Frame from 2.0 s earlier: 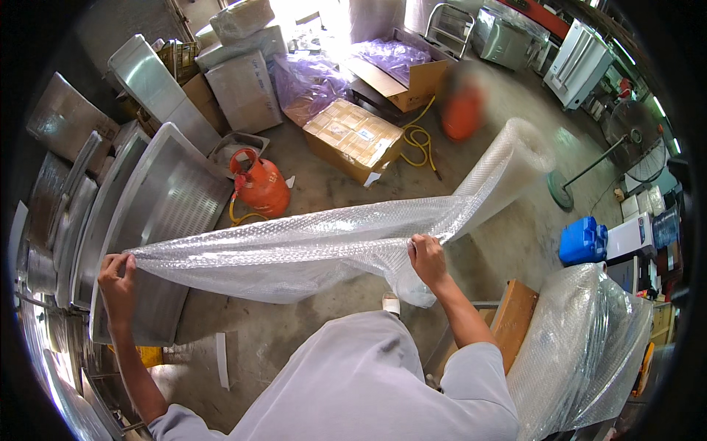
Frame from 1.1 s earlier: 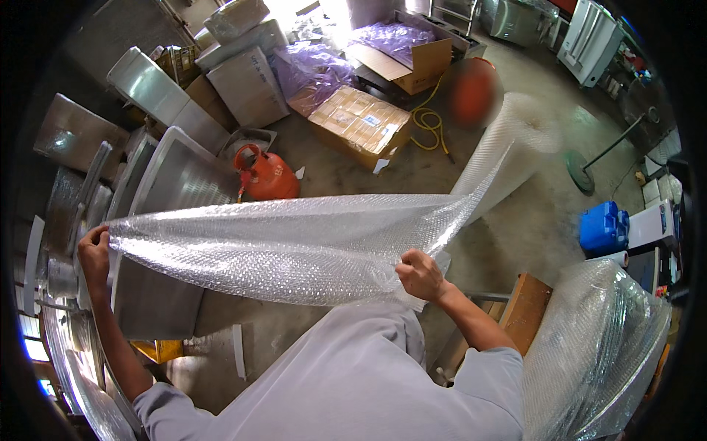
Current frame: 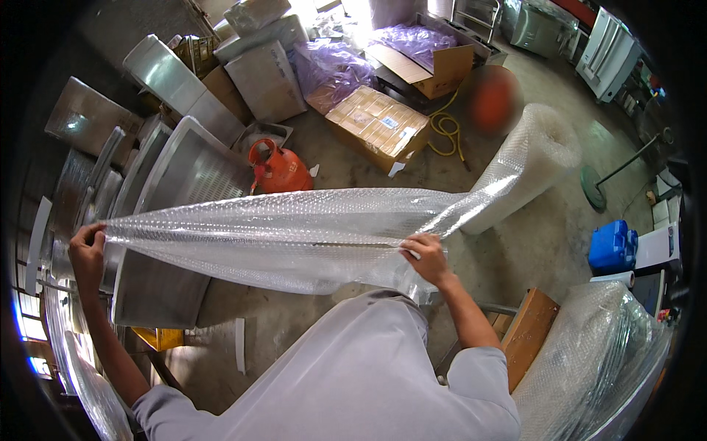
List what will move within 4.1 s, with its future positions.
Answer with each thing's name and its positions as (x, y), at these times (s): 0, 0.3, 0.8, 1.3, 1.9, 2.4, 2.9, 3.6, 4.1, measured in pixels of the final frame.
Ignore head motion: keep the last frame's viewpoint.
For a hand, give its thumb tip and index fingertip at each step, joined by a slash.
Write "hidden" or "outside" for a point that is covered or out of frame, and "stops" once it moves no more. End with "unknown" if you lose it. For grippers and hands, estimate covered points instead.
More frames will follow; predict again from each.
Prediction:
roll of clear bubble wrap with loose sheet: (359, 226) (372, 223) (362, 231) (357, 241) (382, 248) (433, 229) (442, 234) (434, 208) (317, 255)
left hand: (97, 232)/(99, 225) (108, 240)/(109, 239) (137, 270)/(134, 270) (155, 292)/(155, 294) (166, 326)/(158, 318) (346, 257)/(332, 227) (362, 245)/(358, 245) (156, 285)/(157, 289) (182, 296)/(180, 298)
right hand: (402, 252)/(404, 246) (438, 223)/(439, 219) (440, 201)/(441, 199) (429, 202)/(435, 204) (413, 214)/(417, 209) (363, 242)/(363, 238) (513, 146)/(524, 147) (548, 153)/(562, 147) (545, 174)/(546, 173)

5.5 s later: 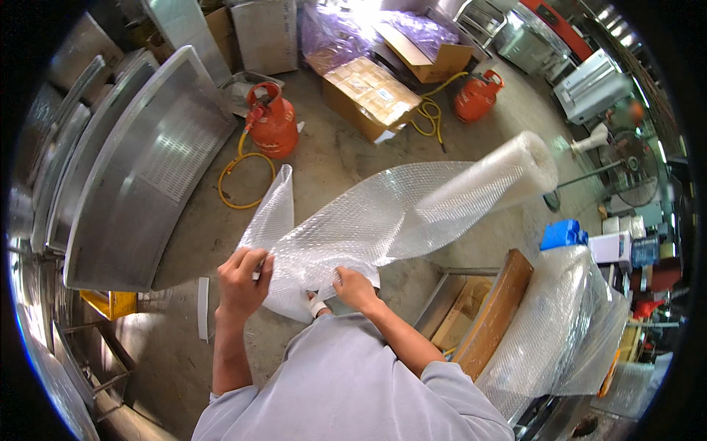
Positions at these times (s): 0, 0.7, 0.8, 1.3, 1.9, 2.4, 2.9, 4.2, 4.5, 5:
roll of clear bubble wrap with loose sheet: (381, 215) (376, 225) (370, 224) (365, 242) (363, 235) (381, 239) (409, 228) (423, 219) (425, 220) (436, 224)
left hand: (270, 256)/(265, 257) (238, 269)/(235, 271) (220, 267)/(219, 269) (215, 299)/(211, 299) (170, 278)/(170, 277) (156, 299)/(157, 300) (150, 315)/(150, 316) (163, 338)/(162, 340) (164, 344)/(164, 345) (207, 369)/(195, 380)
right hand: (334, 283)/(339, 275) (374, 277)/(375, 272) (362, 310)/(368, 299) (399, 318)/(397, 306) (441, 295)/(440, 281) (472, 239)/(472, 231) (487, 211)/(484, 203) (499, 178)/(501, 176) (500, 181)/(504, 178) (521, 188)/(526, 188)

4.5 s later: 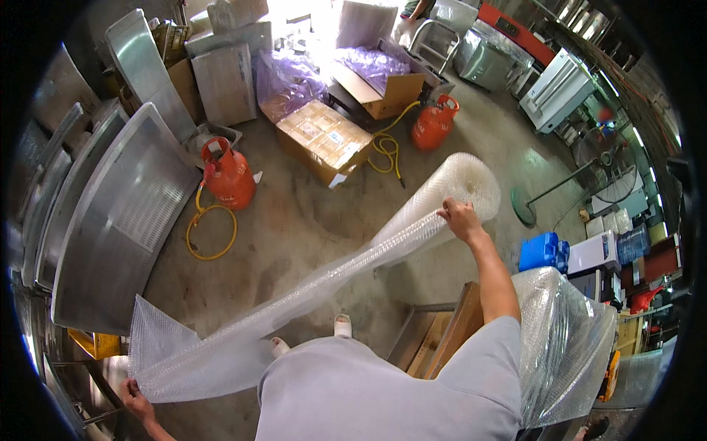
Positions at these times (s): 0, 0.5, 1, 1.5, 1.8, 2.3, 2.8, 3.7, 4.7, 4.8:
roll of clear bubble wrap with loose sheet: (342, 270) (354, 273) (332, 291) (294, 340) (305, 334) (273, 310) (257, 340) (228, 393) (239, 363) (235, 370)
left hand: (130, 380)/(131, 382) (165, 404)/(157, 414) outside outside outside (257, 373)/(243, 353) (201, 368)/(197, 363) (135, 329)/(154, 325) (96, 323)/(96, 325) (108, 333)/(105, 333)
right hand: (439, 214)/(445, 209) (468, 216)/(473, 215) (420, 161)/(428, 163) (289, 216)/(295, 214) (283, 213)/(289, 202) (284, 360)/(272, 355) (310, 264)/(300, 259) (269, 387)/(262, 391) outside outside

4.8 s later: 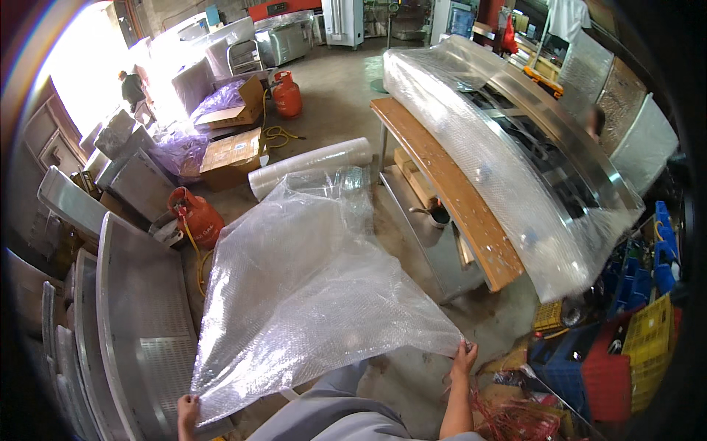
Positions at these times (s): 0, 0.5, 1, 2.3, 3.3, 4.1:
roll of clear bubble wrap with loose sheet: (309, 259) (327, 320) (304, 357) (331, 424) (359, 400) (335, 284)
left hand: (197, 395)/(195, 401) (215, 422)/(212, 424) outside outside outside outside
right hand: (461, 341)/(465, 342) (493, 415)/(492, 415) outside outside outside outside

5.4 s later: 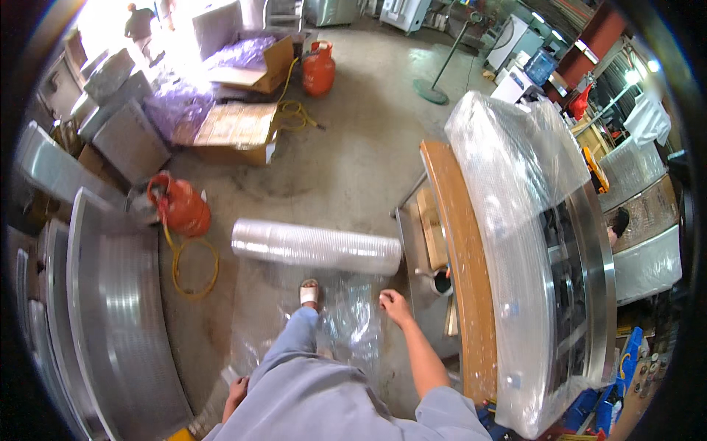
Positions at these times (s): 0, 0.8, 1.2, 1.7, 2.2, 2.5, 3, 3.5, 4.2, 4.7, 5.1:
green-handled utility knife: hidden hidden hidden (548, 127) (548, 127) (548, 127) (545, 136) (499, 87) (428, 47) (357, 56) (297, 140)
left hand: (246, 375)/(246, 377) (294, 129)/(294, 129) (334, 106)/(330, 110) (382, 85)/(379, 87) (422, 84)/(420, 85) (430, 94)/(426, 95) (449, 91)/(446, 92) (501, 97)/(500, 109) (422, 60)/(421, 60) (356, 59)/(340, 72) (338, 161)/(339, 174)
right hand: (380, 295)/(381, 293) (375, 197)/(374, 201) (400, 108)/(399, 112) (424, 104)/(421, 108) (495, 119)/(491, 121) (539, 135)/(539, 139) (538, 142)/(540, 148) (483, 88)/(483, 94) (421, 59)/(421, 63) (353, 71)/(356, 79) (297, 151)/(301, 153)

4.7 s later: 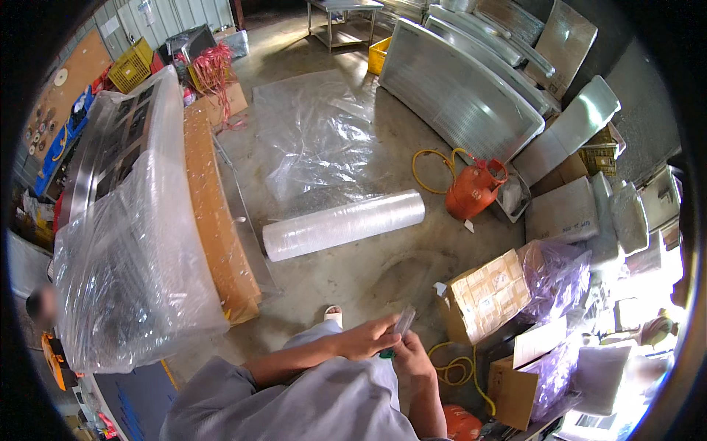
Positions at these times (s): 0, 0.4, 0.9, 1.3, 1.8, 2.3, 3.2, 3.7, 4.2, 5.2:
roll of clear bubble wrap with loose sheet: (329, 182) (329, 182) (329, 182) (324, 202) (331, 205) (336, 201) (337, 216) (339, 218) (327, 203) (325, 207)
green-handled utility knife: (398, 332) (399, 221) (394, 192) (392, 203) (394, 187) (392, 174) (416, 287) (413, 221) (396, 189) (407, 171)
left hand: (398, 338)/(409, 318) (347, 239)/(341, 238) (292, 243)/(288, 247) (292, 240)/(279, 242) (262, 211)/(268, 215) (256, 217)/(251, 221) (246, 202)/(248, 204) (256, 209)/(257, 211) (250, 211)/(251, 213) (259, 217)/(256, 220)
right hand: (392, 336)/(380, 334) (395, 229)/(390, 234) (395, 198)/(398, 200) (395, 207)/(398, 204) (395, 192)/(399, 195) (391, 180)/(393, 184) (407, 290)/(409, 296) (411, 221)/(414, 224) (396, 185)/(406, 187) (402, 175)/(406, 176)

